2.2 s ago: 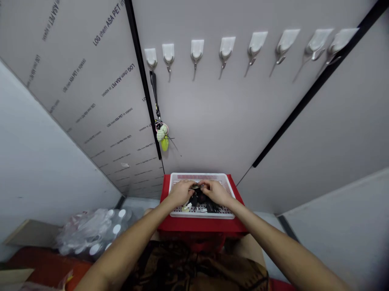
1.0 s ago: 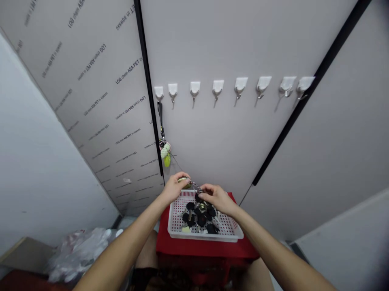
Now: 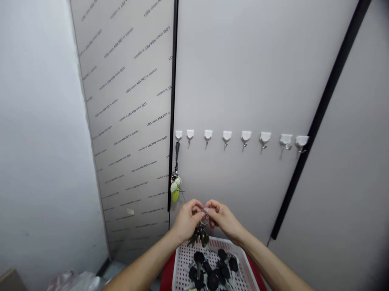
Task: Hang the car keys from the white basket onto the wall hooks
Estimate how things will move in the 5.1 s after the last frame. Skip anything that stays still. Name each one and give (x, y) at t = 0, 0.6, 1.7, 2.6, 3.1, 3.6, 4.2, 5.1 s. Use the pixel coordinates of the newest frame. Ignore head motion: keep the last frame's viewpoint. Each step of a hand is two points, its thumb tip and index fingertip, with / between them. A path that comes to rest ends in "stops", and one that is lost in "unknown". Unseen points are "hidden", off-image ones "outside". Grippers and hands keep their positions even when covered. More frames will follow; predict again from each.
brass key bunch on large ring: (200, 232) (190, 159) stops
black keys with metal clip: hidden hidden hidden hidden hidden (218, 248) (209, 174) (205, 163)
left hand: (205, 215)/(204, 213) (187, 149)/(188, 148) (198, 265)/(202, 257) (197, 266)/(202, 261) (199, 263)/(203, 257) (212, 241)/(216, 242) (207, 169)/(209, 174) (212, 245)/(217, 236)
right hand: (204, 209)/(207, 211) (194, 148)/(193, 150) (210, 271)/(207, 261) (222, 268)/(219, 268) (223, 261)/(220, 263) (215, 223)/(212, 224) (209, 156)/(209, 153) (212, 231)/(208, 230)

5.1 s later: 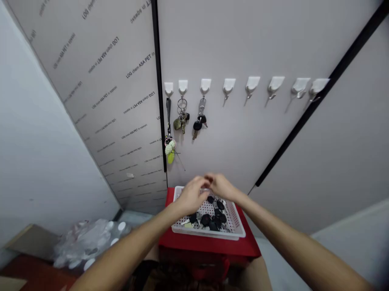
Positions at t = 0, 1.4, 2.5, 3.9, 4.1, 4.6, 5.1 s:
left hand: (205, 194)/(210, 187) (203, 191)/(203, 184) (203, 188)/(205, 179) (210, 188)/(210, 185) (209, 187)/(210, 184) (205, 188)/(206, 184) (205, 187)/(205, 180)
right hand: (205, 184)/(201, 183) (204, 187)/(202, 184) (207, 175)/(207, 177) (206, 174)/(209, 177) (205, 178)/(208, 180) stops

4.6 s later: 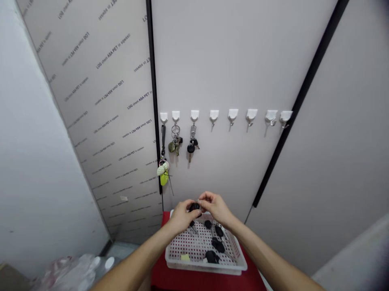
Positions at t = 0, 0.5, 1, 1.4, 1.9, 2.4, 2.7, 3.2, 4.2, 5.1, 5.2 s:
compact black key bunch: (194, 208) (195, 206) (197, 208) (196, 210) (194, 212) (198, 193) (205, 151) (213, 134) (211, 137) stops
black key bunch with many blades: hidden hidden hidden hidden hidden (185, 222) (185, 222) (185, 222) (193, 228) (232, 203) (237, 190)
left hand: (200, 212)/(201, 207) (199, 210)/(199, 203) (200, 211)/(201, 206) (199, 213)/(198, 207) (196, 215)/(195, 209) (197, 191)/(197, 186) (203, 143)/(201, 144) (214, 128)/(213, 128) (186, 228)/(194, 223) (238, 199)/(234, 181) (246, 197)/(245, 186)
right hand: (198, 202)/(200, 202) (198, 200)/(200, 202) (198, 203)/(200, 203) (197, 203)/(199, 205) (194, 206)/(197, 207) (198, 184)/(199, 184) (205, 139)/(207, 138) (218, 126)/(213, 124) (202, 230)/(196, 222) (239, 199)/(238, 198) (246, 189)/(245, 189)

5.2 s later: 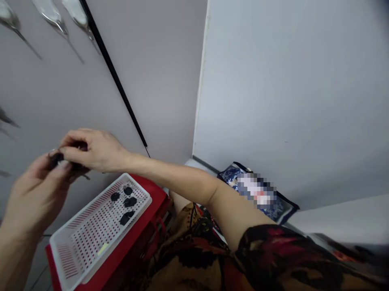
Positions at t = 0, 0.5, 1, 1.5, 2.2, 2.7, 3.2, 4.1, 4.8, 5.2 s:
black key bunch with many blades: (70, 160) outside (42, 66) (49, 71) stops
black keys on wide ring: (120, 196) (120, 196) (120, 196) (120, 196) (116, 197) (65, 162) outside (11, 87) stops
black car key bunch: (124, 209) (124, 209) (124, 209) (124, 209) (124, 209) (124, 209) (124, 209) (124, 217) (97, 200) (102, 179)
left hand: (74, 163)/(71, 148) outside (23, 100)/(19, 82) (116, 218)/(115, 205) (116, 226)/(121, 223) (37, 163)/(49, 154) outside (115, 231)/(120, 224) (78, 206)/(78, 207) (86, 173)/(79, 174)
right hand: (64, 154)/(64, 155) outside (19, 35)/(29, 48) (123, 210)/(116, 207) (117, 193)/(118, 195) (14, 155)/(21, 152) outside (125, 222)/(122, 221) (94, 205)/(94, 201) (91, 176)/(95, 174)

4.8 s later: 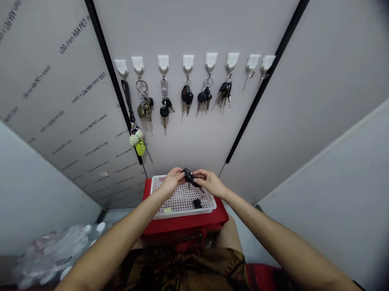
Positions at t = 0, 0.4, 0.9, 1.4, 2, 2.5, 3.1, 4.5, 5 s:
compact black key bunch: (187, 95) (187, 95) (187, 95) (187, 95) (187, 95) (187, 95) (187, 95) (187, 95) (195, 91)
black car key bunch: (190, 177) (202, 166) (245, 118) (242, 89) (243, 93) stops
small black key bunch: (197, 204) (197, 204) (197, 204) (197, 204) (202, 199) (199, 190) (271, 81) (274, 62) (270, 78)
left hand: (186, 174)/(184, 173) (203, 158)/(201, 156) (235, 110)/(243, 108) (236, 113)/(249, 100) (199, 205)/(200, 204) (193, 189)/(199, 188) (239, 130)/(242, 122) (190, 108)/(171, 70) (208, 93)/(202, 94)
right hand: (194, 180)/(192, 177) (207, 163)/(207, 162) (253, 105)/(252, 109) (257, 73)/(255, 74) (205, 203)/(204, 200) (199, 193)/(196, 191) (274, 74)/(270, 78) (209, 98)/(222, 65) (257, 83)/(274, 74)

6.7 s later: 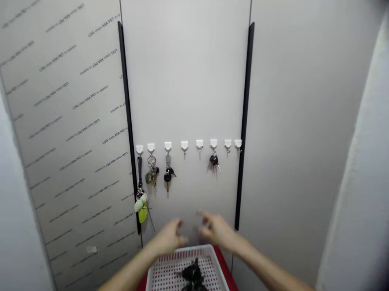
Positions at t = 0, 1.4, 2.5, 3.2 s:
green charm keychain with black strap: (141, 200) (141, 200) (139, 194) (163, 271)
brass key bunch on large ring: (152, 173) (162, 221) outside outside
black keys with metal clip: (168, 173) (175, 201) hidden hidden
black key bunch with many blades: (214, 161) (215, 150) hidden hidden
left hand: (184, 240)/(182, 227) (171, 205)/(176, 197) (138, 162)/(142, 165) (163, 225)/(167, 228)

